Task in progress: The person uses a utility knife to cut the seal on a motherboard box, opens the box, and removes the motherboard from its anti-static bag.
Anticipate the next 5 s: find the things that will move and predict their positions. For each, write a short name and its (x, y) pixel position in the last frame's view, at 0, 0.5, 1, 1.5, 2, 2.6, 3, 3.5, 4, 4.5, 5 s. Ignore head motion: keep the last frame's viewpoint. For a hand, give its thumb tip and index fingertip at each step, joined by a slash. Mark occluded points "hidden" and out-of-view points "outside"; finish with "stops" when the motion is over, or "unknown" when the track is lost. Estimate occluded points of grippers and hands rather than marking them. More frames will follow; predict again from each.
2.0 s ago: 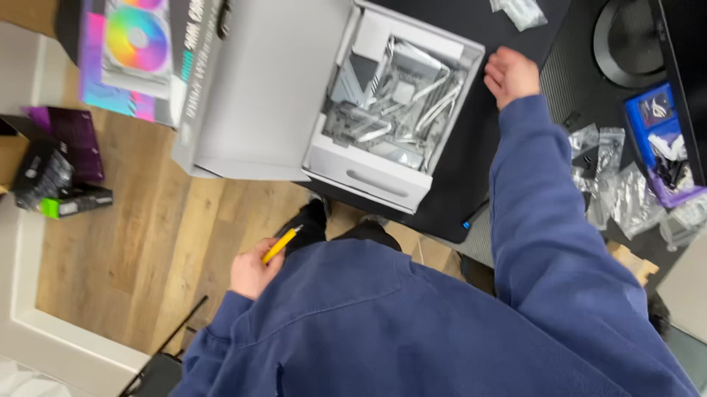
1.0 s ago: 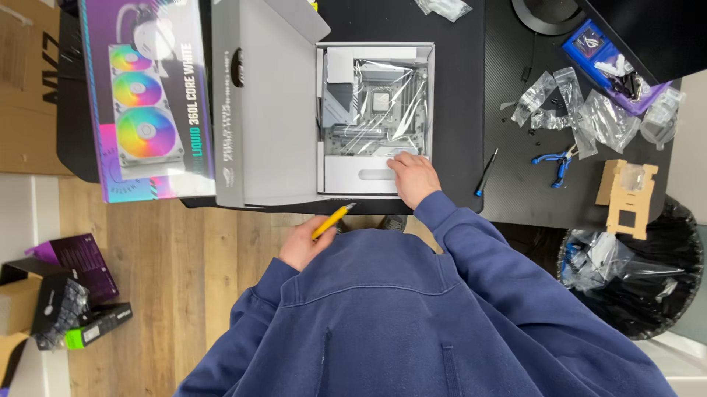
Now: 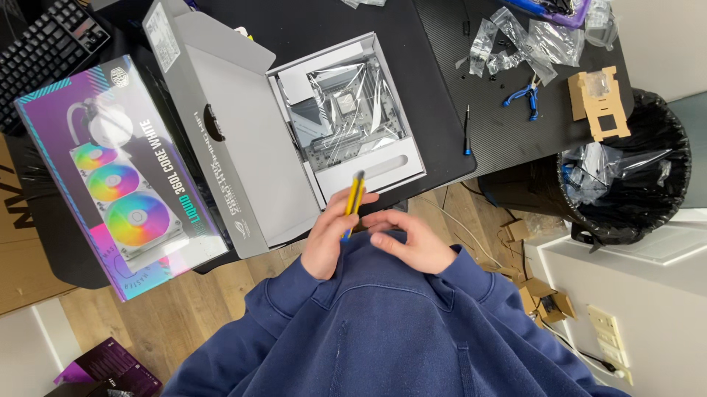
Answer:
yellow utility knife: (353, 203) (438, 135) (407, 95) (404, 76) stops
left hand: (356, 221)/(375, 198) (405, 201)/(411, 186) (390, 175)/(396, 165) (378, 185)/(384, 176) (369, 197)/(376, 189) (363, 214)/(368, 208) (370, 225)/(371, 219) (371, 228)/(370, 222) (370, 222)/(370, 218) (364, 208)/(363, 203) (383, 121)/(370, 129)
right hand: (370, 237)/(365, 218) (435, 166)/(433, 164) (415, 116)/(418, 108) (401, 140)/(392, 126) (405, 182)/(394, 159) (413, 212)/(410, 203) (412, 218)/(408, 208) (410, 217)/(406, 210) (413, 218)/(408, 209) (408, 211)/(402, 198) (416, 156)/(417, 149)

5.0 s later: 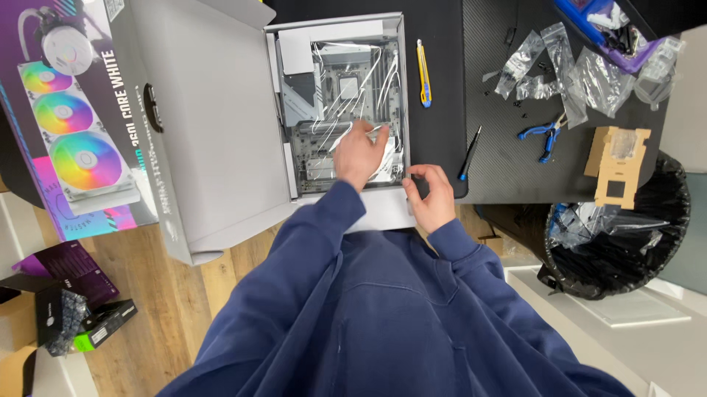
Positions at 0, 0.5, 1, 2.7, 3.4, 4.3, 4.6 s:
motherboard in anti-static bag: (344, 110) (344, 110) (344, 110) (344, 110) (344, 110) (351, 126) (350, 129)
motherboard box with white inner flaps: (341, 112) (354, 110) (354, 110) (348, 115) (346, 107) (352, 119) (350, 124)
left hand: (381, 129)/(366, 132) (398, 82)/(357, 94) (367, 66)/(348, 75) unknown
right hand: (404, 180)/(407, 171) (420, 171)/(418, 167) (435, 168)/(432, 165) (369, 66)/(382, 46) (382, 46)/(382, 53) (389, 66)/(391, 67) (409, 42)/(405, 30)

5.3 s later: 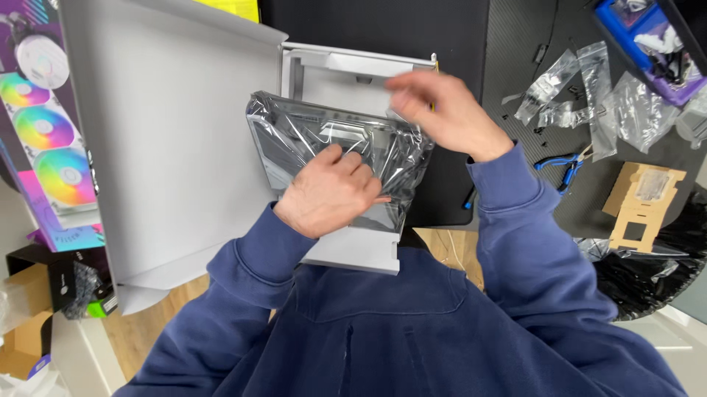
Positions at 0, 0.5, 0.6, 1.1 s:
motherboard in anti-static bag: (340, 160) (325, 199) (329, 217) (331, 239)
left hand: (387, 198)/(359, 191) (379, 270)/(356, 247) (358, 259)/(339, 205) (333, 267)/(334, 228)
right hand: (396, 91)/(392, 73) (362, 231)/(357, 203) (359, 246)/(351, 217) (364, 273)/(362, 241)

